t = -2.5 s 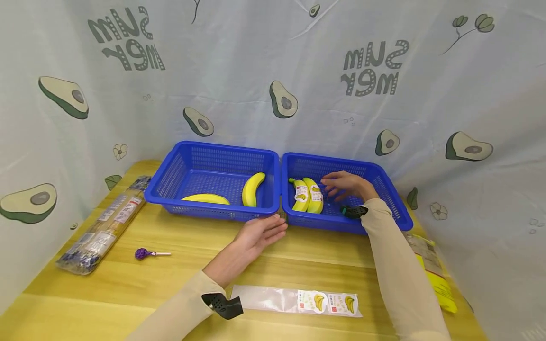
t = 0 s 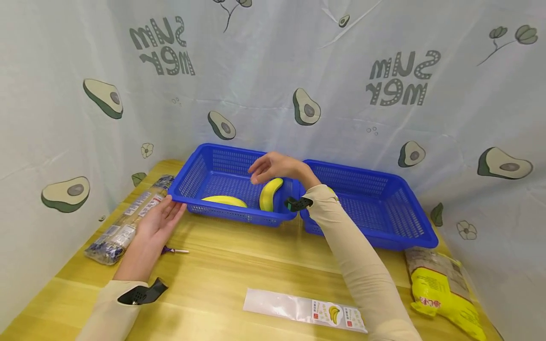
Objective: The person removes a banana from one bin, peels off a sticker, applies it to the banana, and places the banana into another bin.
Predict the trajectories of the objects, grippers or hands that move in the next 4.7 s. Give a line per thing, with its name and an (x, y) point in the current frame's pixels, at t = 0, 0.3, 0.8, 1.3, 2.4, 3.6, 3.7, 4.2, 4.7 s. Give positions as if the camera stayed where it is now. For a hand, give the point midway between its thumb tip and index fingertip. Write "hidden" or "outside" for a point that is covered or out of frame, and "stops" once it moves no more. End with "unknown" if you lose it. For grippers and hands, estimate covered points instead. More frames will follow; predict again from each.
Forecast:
yellow banana: (224, 201) (224, 201) (224, 201) (224, 201) (227, 197) (247, 173) (249, 173) (264, 178) (273, 191)
left hand: (179, 195) (182, 196) (183, 194) (183, 194) (182, 196) (184, 196) (184, 197) (189, 203) (224, 212)
right hand: (261, 178) (254, 183) (243, 186) (237, 196) (242, 196) (266, 165) (270, 165) (286, 171) (296, 185)

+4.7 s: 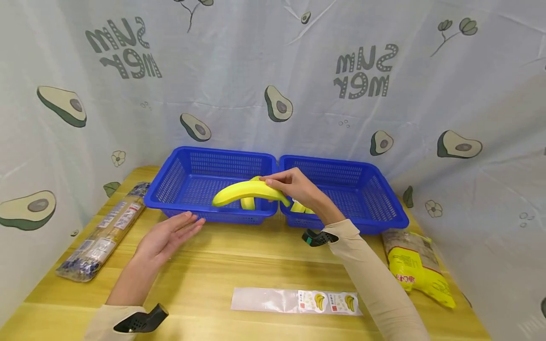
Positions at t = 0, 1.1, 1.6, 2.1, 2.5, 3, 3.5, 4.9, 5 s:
yellow banana: (250, 189) (267, 222) (271, 234) (272, 244) stops
left hand: (202, 215) (244, 233) (250, 240) (256, 249) (259, 253) (259, 256) (260, 256) (301, 295) (301, 297)
right hand: (273, 182) (293, 225) (296, 240) (295, 249) (296, 251) (295, 253) (296, 253) (301, 246) (301, 247)

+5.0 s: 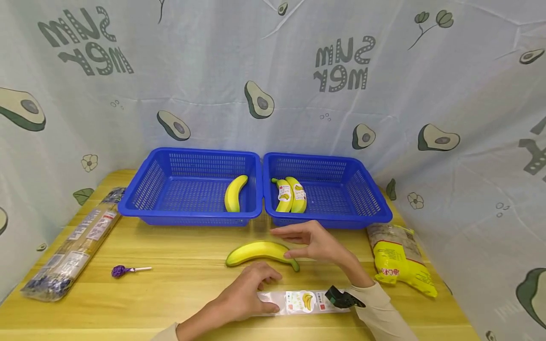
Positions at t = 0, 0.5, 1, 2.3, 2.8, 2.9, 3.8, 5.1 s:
banana label sticker: (300, 301) (300, 301) (298, 302) (282, 260) (280, 261) (280, 261) (279, 264) (284, 272)
white sticker backing strip: (282, 303) (282, 302) (280, 302) (266, 269) (264, 270) (264, 270) (264, 272) (265, 276)
left hand: (290, 298) (285, 303) (280, 308) (276, 268) (276, 267) (276, 267) (276, 269) (274, 275)
right hand: (288, 247) (287, 251) (286, 255) (281, 260) (280, 263) (280, 264) (282, 266) (287, 263)

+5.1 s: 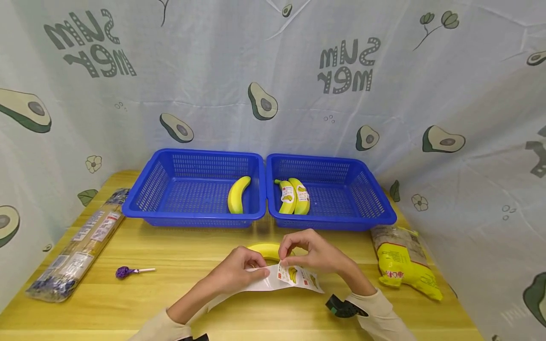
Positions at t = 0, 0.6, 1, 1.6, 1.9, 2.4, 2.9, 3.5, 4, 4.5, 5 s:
banana label sticker: (288, 274) (290, 276) (291, 271) (290, 270) (287, 271) (283, 271) (278, 265) (271, 252) stops
white sticker backing strip: (270, 278) (268, 285) (265, 295) (261, 299) stops
left hand: (278, 277) (278, 285) (277, 292) (274, 291) (280, 288) (280, 276) (275, 267) (268, 255) (266, 253) stops
right hand: (291, 265) (292, 264) (291, 263) (289, 262) (286, 263) (282, 263) (282, 258) (288, 246) (286, 244) stops

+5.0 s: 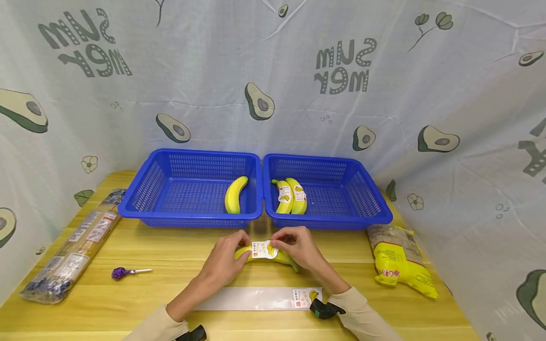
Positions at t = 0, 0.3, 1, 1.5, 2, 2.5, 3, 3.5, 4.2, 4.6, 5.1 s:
yellow banana: (261, 251) (261, 251) (262, 251) (262, 251) (262, 249) (263, 251) (265, 254) (270, 259) (278, 263) (292, 259) (299, 227)
banana label sticker: (264, 249) (264, 249) (264, 250) (264, 249) (265, 249) (264, 250) (266, 252) (271, 259) (280, 263) (295, 258) (302, 227)
left hand: (260, 252) (260, 254) (263, 254) (266, 253) (266, 253) (265, 255) (264, 254) (269, 256) (277, 256) (270, 231) (276, 230)
right hand: (280, 244) (281, 244) (279, 248) (279, 251) (278, 251) (279, 251) (280, 247) (278, 249) (285, 255) (299, 249) (310, 216)

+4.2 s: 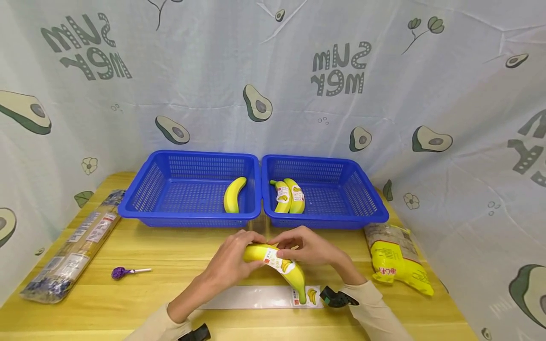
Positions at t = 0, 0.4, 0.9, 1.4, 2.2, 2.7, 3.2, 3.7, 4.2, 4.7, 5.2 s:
yellow banana: (276, 260) (290, 256) (297, 224) (295, 199) (300, 174) (304, 172) (306, 178) (307, 186) (307, 191) stops
banana label sticker: (278, 261) (292, 257) (300, 225) (299, 201) (303, 175) (307, 172) (308, 178) (310, 186) (310, 190) stops
left hand: (275, 254) (268, 230) (274, 229) (279, 221) (278, 213) stops
right hand: (283, 253) (297, 247) (307, 215) (309, 190) (314, 167) (318, 164) (319, 171) (321, 180) (322, 185) (323, 191) (323, 191)

